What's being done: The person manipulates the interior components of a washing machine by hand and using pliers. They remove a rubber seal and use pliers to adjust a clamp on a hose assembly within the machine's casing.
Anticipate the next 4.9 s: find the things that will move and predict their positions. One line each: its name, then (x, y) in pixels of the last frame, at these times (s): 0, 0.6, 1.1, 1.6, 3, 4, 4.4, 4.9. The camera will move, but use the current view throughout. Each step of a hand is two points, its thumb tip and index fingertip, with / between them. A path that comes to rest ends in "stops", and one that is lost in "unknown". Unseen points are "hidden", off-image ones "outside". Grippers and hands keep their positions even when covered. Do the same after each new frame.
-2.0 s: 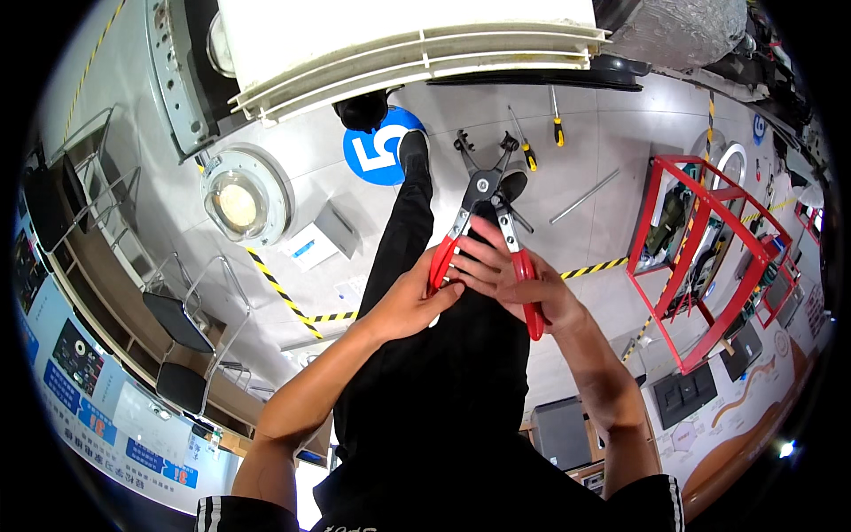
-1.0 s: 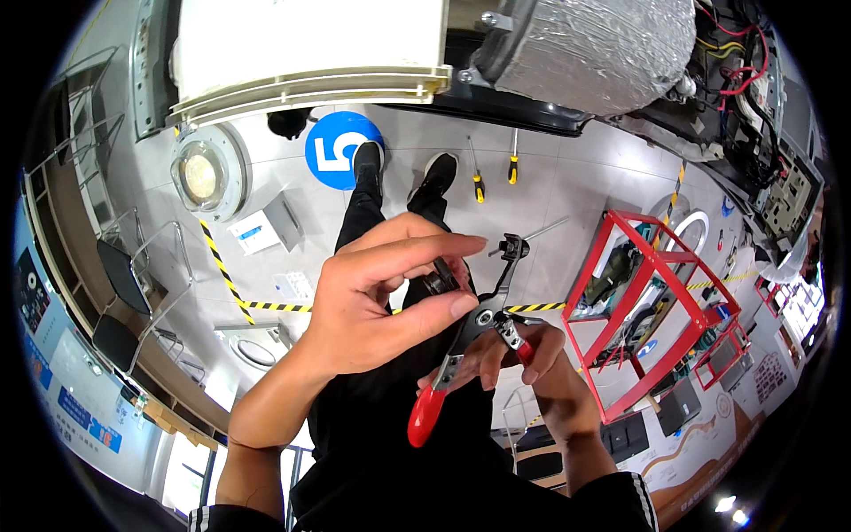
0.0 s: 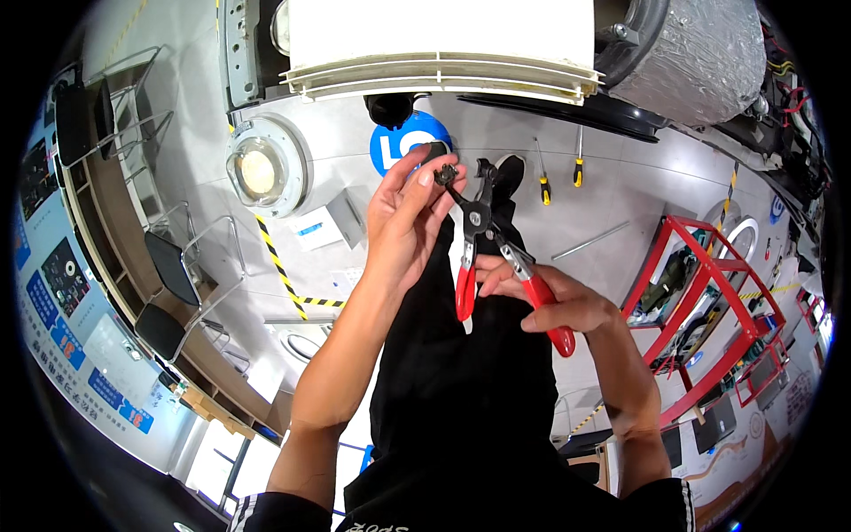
red-handled hose clamp pliers: (489, 246) (481, 195) (488, 178) (491, 178) (472, 169) (464, 166) (469, 153) (476, 148)
left hand: (426, 172)/(427, 149) (352, 111)/(415, 117) (365, 93)/(416, 94) (348, 110)/(418, 98) (359, 107)/(407, 98) (361, 107)/(408, 102) (369, 109)/(411, 98) (363, 109)/(405, 94)
right hand: (527, 327)/(484, 283) (528, 264)/(487, 231) (543, 248)/(497, 214) (555, 251)/(504, 220) (519, 221)/(480, 206) (519, 217)/(473, 197) (530, 203)/(490, 188) (532, 196)/(498, 179)

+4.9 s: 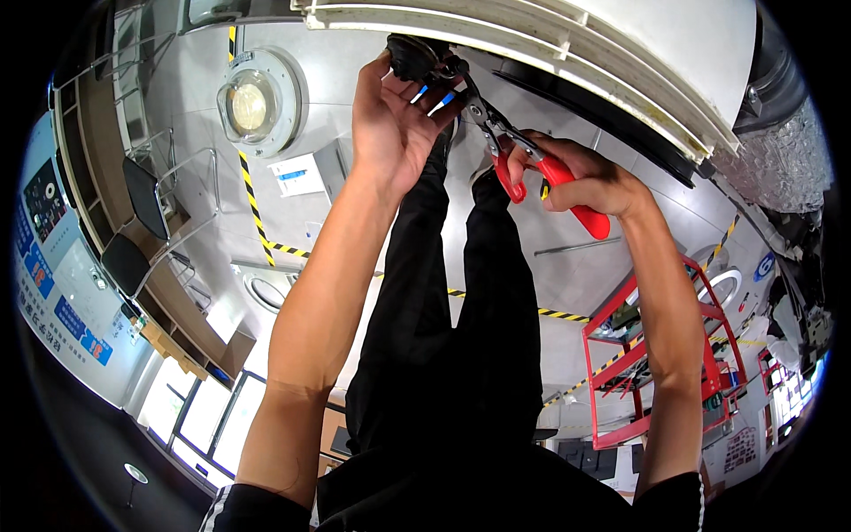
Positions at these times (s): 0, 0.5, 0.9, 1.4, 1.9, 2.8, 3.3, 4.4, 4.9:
red-handled hose clamp pliers: (503, 136) (502, 137) (502, 138) (501, 144) (504, 152) (507, 152) (507, 154) (520, 143) (522, 146)
left hand: (382, 59)/(435, 54) (381, 60)/(437, 57) (385, 62)/(441, 59) stops
right hand: (554, 207)/(519, 177) (546, 208)/(517, 179) (553, 211)/(517, 174) (553, 216)/(524, 189) (557, 217)/(518, 195) (522, 195)/(502, 179) (515, 192)/(499, 180) (543, 191)/(518, 166) (538, 191)/(517, 176)

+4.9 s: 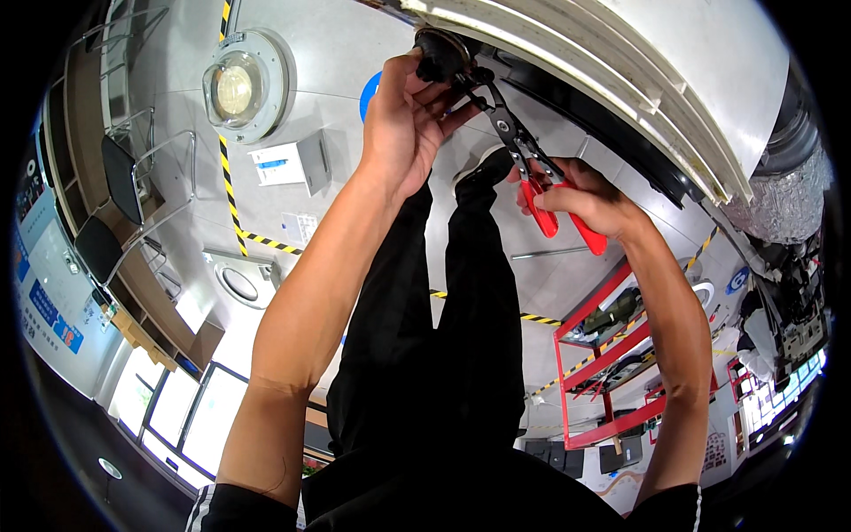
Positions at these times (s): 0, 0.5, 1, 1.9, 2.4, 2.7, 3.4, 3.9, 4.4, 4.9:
red-handled hose clamp pliers: (525, 156) (523, 159) (525, 159) (524, 167) (532, 205) (523, 217) (544, 233) (531, 226) (526, 234) (522, 244)
black rubber hose: (443, 55) (442, 54) (446, 59) (442, 60) (441, 60) (451, 59) (460, 66) stops
metal spring hose clamp: hidden hidden (468, 63) (466, 72) (487, 67) stops
left hand: (412, 58)/(459, 62) (412, 57)/(458, 61) (415, 62)/(463, 73) (443, 57)/(455, 66) (449, 52)/(456, 69) (454, 53)/(452, 77) (519, 334)/(531, 293) (510, 329)/(526, 281) (462, 295)/(479, 260) (473, 308)/(490, 272)
right hand: (539, 201)/(516, 185) (531, 205)/(517, 196) (522, 208)/(515, 206) (519, 205)/(503, 176) (529, 242)/(504, 214) (513, 253)/(494, 225) (520, 261)/(511, 239) (570, 244)/(524, 261) (572, 255)/(549, 276) (537, 303)/(524, 285)

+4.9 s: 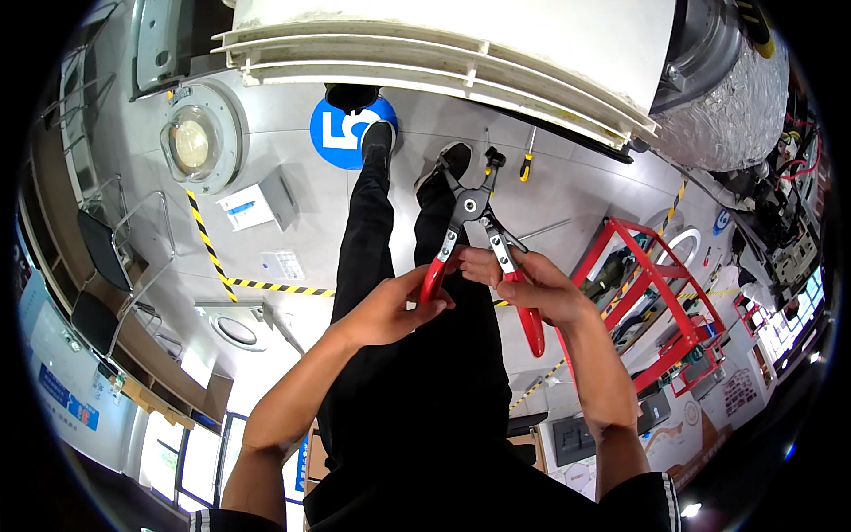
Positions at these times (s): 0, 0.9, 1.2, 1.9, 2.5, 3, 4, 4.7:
red-handled hose clamp pliers: (473, 235) (457, 218) (432, 216) (423, 176) (422, 164) (426, 172) stops
black rubber hose: (351, 96) (351, 96) (350, 81) (342, 85) (337, 86) (336, 85) (336, 92) (337, 97)
metal spring hose clamp: (381, 83) (381, 83) (381, 83) (381, 83) (370, 88) (369, 89) (364, 96) (365, 97)
left hand: (442, 307)/(452, 269) (363, 149)/(334, 119) (377, 69)/(345, 79) (325, 72)/(339, 79) (330, 71)/(347, 76) (332, 71)/(349, 77) (326, 74)/(343, 82) (324, 75)/(342, 83)
right hand: (496, 289)/(482, 274) (487, 309)/(455, 255) (457, 305)/(429, 246) (463, 261)/(431, 220) (478, 244)/(443, 212) (476, 247)/(438, 210) (476, 239)/(443, 215) (467, 235)/(442, 215)

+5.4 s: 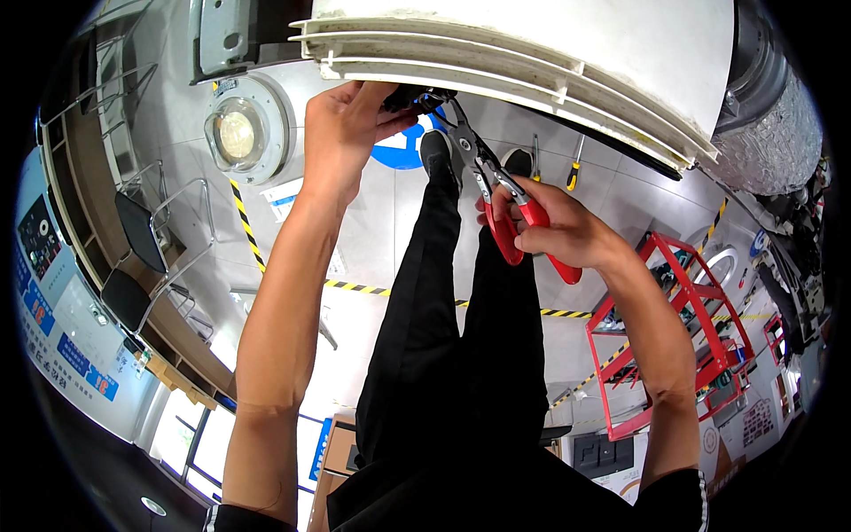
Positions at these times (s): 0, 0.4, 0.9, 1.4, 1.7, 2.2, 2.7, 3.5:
black rubber hose: (402, 97) (401, 98) (407, 93) (409, 91) (410, 87) (409, 85) stops
right hand: (526, 241)/(498, 216) (499, 237)/(488, 201) (494, 238)/(482, 206) (499, 237)/(486, 214) (512, 244)/(488, 214) (498, 234)/(496, 221) (493, 231)/(497, 223) (491, 225)/(501, 224)

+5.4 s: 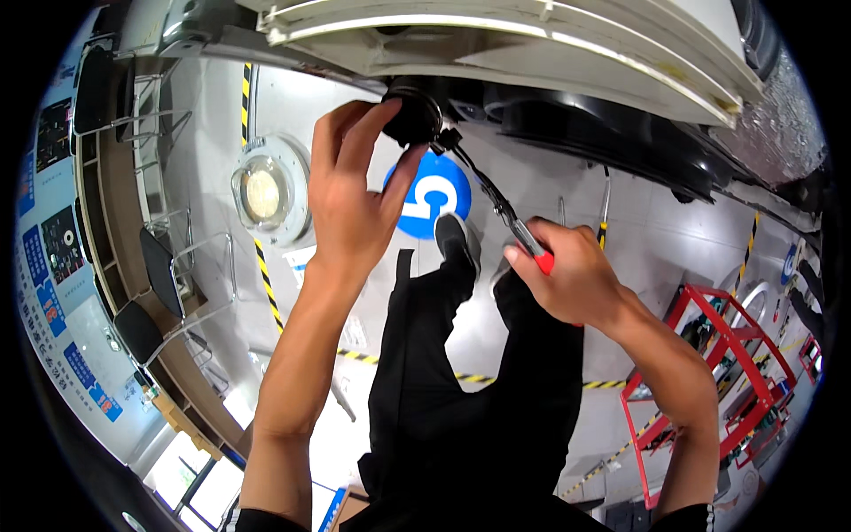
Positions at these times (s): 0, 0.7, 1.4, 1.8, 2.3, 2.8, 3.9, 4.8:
red-handled hose clamp pliers: (507, 213) (497, 171) (503, 168) (507, 165) (502, 160) (508, 164) (516, 146) (503, 128)
black rubber hose: (412, 116) (422, 92) (424, 46) (428, 36) (415, 42) (422, 48) (409, 33) (414, 24)
metal spring hose clamp: (435, 130) (439, 90) (450, 70) (454, 69) (443, 66) (441, 76) hidden hidden
left hand: (414, 154)/(393, 104) (429, 122)/(388, 84) (437, 70)/(416, 51) (443, 65)/(421, 52) (428, 75)/(423, 59) (474, 114)/(495, 95) (486, 65)/(431, 31) (465, 48)/(430, 18)
right hand: (513, 256)/(530, 260) (490, 213)/(503, 212) (496, 205)/(509, 215) (500, 201)/(512, 209) (494, 199)/(511, 199) (503, 200)/(520, 215) (515, 170)/(530, 197) (500, 141)/(512, 163)

